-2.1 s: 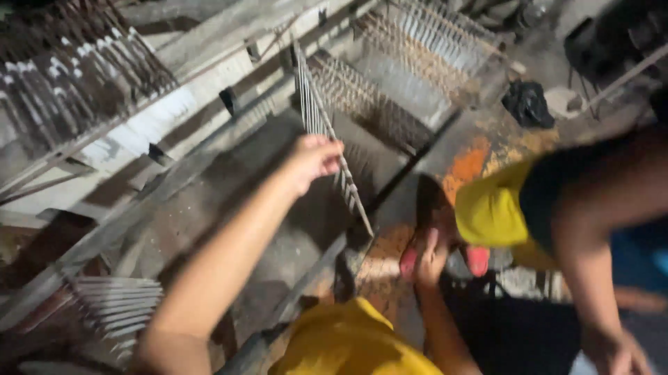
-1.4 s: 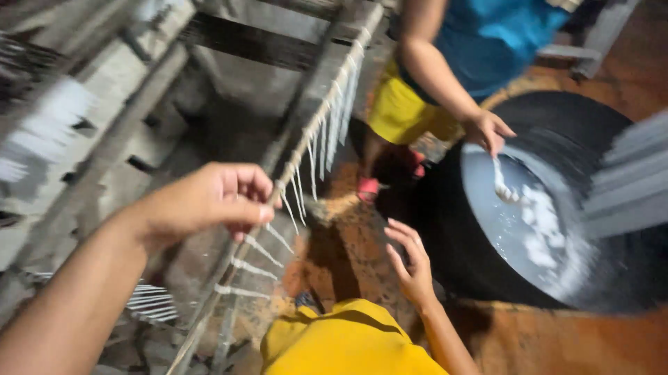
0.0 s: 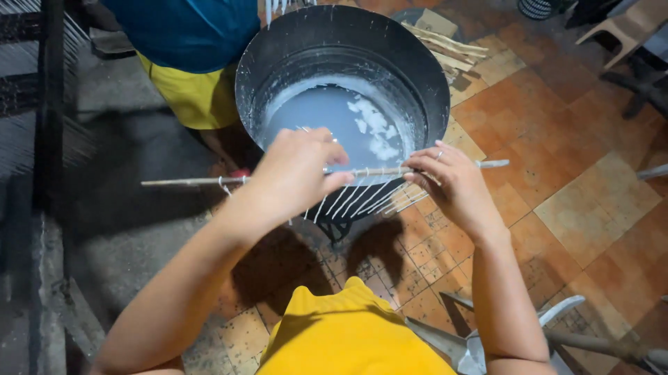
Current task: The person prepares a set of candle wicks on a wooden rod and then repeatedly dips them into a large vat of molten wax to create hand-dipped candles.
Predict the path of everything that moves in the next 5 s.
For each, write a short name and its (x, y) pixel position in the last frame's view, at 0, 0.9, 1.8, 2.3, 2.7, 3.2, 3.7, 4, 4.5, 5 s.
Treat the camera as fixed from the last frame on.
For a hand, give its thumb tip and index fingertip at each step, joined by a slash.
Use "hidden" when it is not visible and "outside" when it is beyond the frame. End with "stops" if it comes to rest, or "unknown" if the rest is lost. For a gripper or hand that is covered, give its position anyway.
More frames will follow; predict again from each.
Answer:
wooden rod with hanging candle wicks: (329, 174) (372, 78) (415, 57) (325, 76) (318, 134) (328, 160) (329, 157) (326, 155) (324, 153) (318, 126)
left hand: (347, 177)/(343, 167) (391, 72)/(386, 69) (412, 65)/(408, 64) (323, 83)/(319, 83) (310, 145)/(313, 141) (322, 171)/(326, 166) (322, 167)/(327, 163) (319, 166)/(324, 161) (318, 164)/(322, 160) (307, 143)/(312, 135)
right hand: (402, 176)/(404, 166) (436, 62)/(434, 55) (466, 34)/(459, 29) (406, 115)/(400, 96) (399, 123)/(397, 112) (396, 121)/(395, 113) (396, 122)/(395, 116) (397, 121)/(395, 115) (401, 119)/(398, 117) (403, 121)/(400, 116)

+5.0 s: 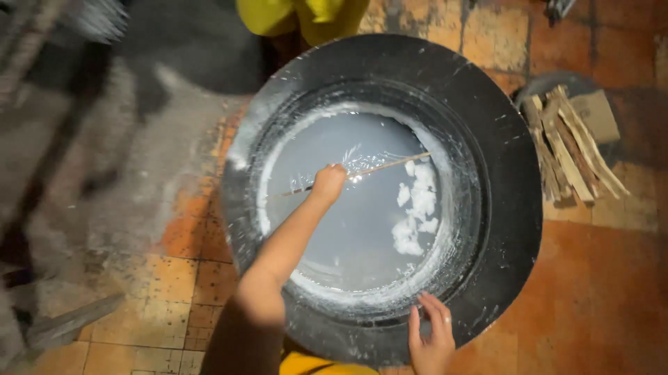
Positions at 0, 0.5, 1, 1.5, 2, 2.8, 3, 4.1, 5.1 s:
wooden rod with hanging candle wicks: (353, 174) (373, 208) (402, 321) (407, 361) (415, 363) (378, 215) (353, 187) (347, 202) (364, 180)
left hand: (328, 183)/(339, 180) (360, 209)/(356, 208) (382, 316)/(374, 321) outside/(395, 358) outside/(399, 362) (372, 220)/(366, 219) (351, 191)/(344, 191) (339, 206)/(338, 207) (358, 180)/(352, 182)
right hand: (415, 309)/(417, 299) (501, 275)/(512, 263) (534, 351)/(541, 336) outside/(555, 360) outside (469, 306)/(480, 283) (424, 315)/(429, 295) (434, 301)/(435, 289) (423, 312)/(428, 301)

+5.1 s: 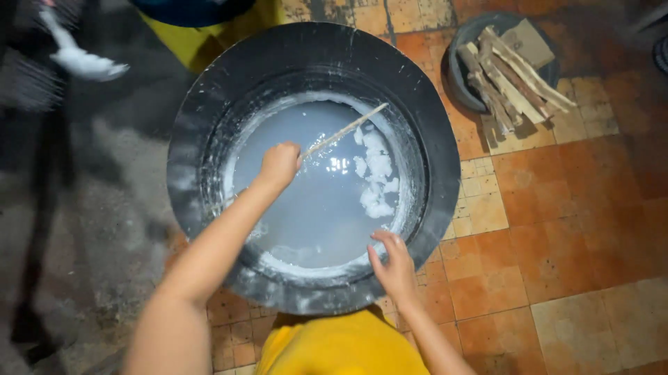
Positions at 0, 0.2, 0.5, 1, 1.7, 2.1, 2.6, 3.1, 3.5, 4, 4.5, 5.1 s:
wooden rod with hanging candle wicks: (303, 156) (305, 152) (317, 196) (309, 229) (303, 240) (308, 241) (314, 241) (320, 232) (321, 232) (321, 223) (304, 166) (303, 179)
left hand: (297, 158)/(293, 161) (300, 156)/(295, 160) (310, 195)/(301, 199) (316, 236)/(304, 238) (275, 250)/(274, 241) (309, 252)/(309, 243) (315, 243)/(309, 238) (319, 233)/(315, 233) (320, 228)/(320, 235) (319, 225)/(319, 226) (299, 168)/(302, 168) (294, 183)/(302, 179)
right hand: (370, 248)/(371, 237) (386, 221)/(390, 207) (401, 200)/(397, 176) (402, 227)/(404, 214) (397, 236)/(400, 224) (392, 240)/(396, 228) (387, 241)/(389, 232) (400, 255)/(399, 256) (367, 280)/(367, 281) (349, 290)/(348, 287) (349, 279)/(349, 276) (345, 249)/(343, 250)

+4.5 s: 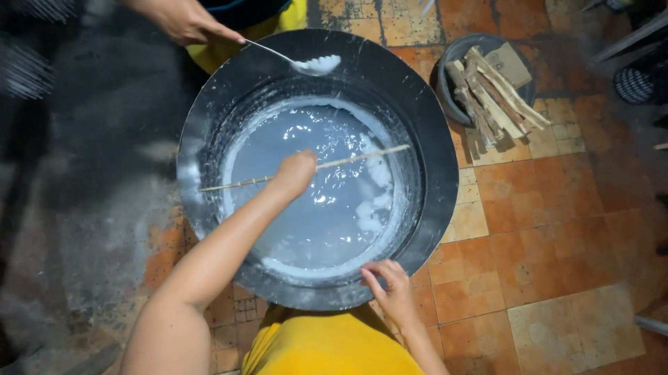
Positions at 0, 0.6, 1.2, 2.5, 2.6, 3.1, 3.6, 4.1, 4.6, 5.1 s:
wooden rod with hanging candle wicks: (312, 168) (303, 181) (310, 188) (340, 217) (338, 223) (331, 233) (338, 233) (329, 199) (306, 165) (309, 188)
left hand: (307, 170)/(311, 169) (294, 185)/(302, 182) (298, 195)/(305, 191) (343, 218)/(336, 214) (346, 224)/(337, 220) (349, 239)/(341, 229) (333, 244)/(329, 231) (329, 203)/(324, 200) (292, 171)/(299, 170) (297, 195)/(306, 191)
right hand: (363, 274)/(362, 272) (355, 247)/(353, 248) (361, 241)/(358, 244) (403, 220)/(401, 213) (403, 223)/(402, 216) (400, 231)/(395, 223) (405, 232)/(401, 225) (391, 226)/(389, 201) (360, 260)/(355, 244) (358, 248)/(353, 238)

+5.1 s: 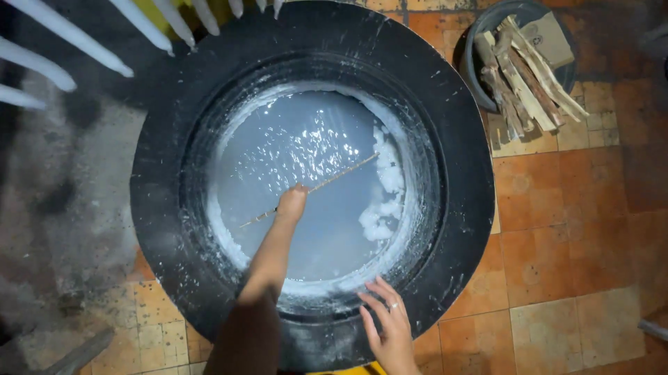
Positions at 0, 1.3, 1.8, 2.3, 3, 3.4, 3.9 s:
wooden rod with hanging candle wicks: (309, 191) (305, 197) (321, 336) outside (333, 321) (304, 183) (304, 187)
left hand: (295, 199)/(306, 194) (295, 199)/(291, 201) (309, 329)/(301, 336) outside (326, 307)/(315, 307) (302, 187)/(297, 184) (298, 189)/(299, 188)
right hand: (363, 308)/(357, 294) (415, 292)/(422, 279) (459, 354)/(457, 334) outside/(477, 372) (449, 349)/(447, 324) (421, 294)/(417, 277) (382, 271)/(376, 252)

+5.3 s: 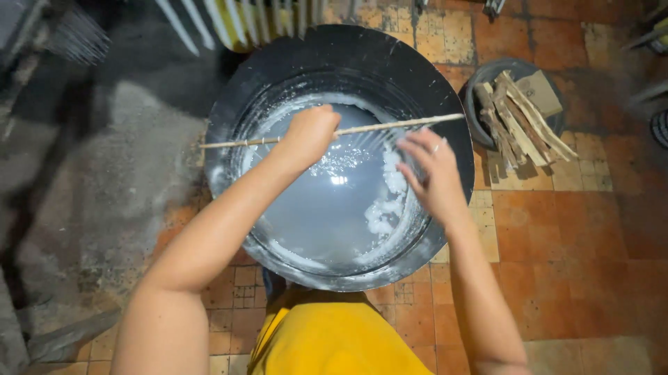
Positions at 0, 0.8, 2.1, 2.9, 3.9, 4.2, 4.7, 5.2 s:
wooden rod with hanging candle wicks: (336, 132) (361, 167) (363, 183) (323, 176) (323, 176) (331, 146) (360, 150) (364, 169)
left hand: (332, 137)/(328, 132) (331, 157)/(326, 149) (361, 186)/(356, 178) (315, 177)/(321, 176) (311, 180)/(320, 177) (328, 147)/(325, 146) (366, 155)/(357, 145) (372, 171)/(363, 165)
right hand: (397, 164)/(397, 144) (421, 177)/(420, 169) (397, 195)/(396, 177) (379, 235)/(379, 219) (385, 232)/(383, 224) (383, 236)/(382, 228) (426, 173)/(428, 148) (429, 184)/(422, 168)

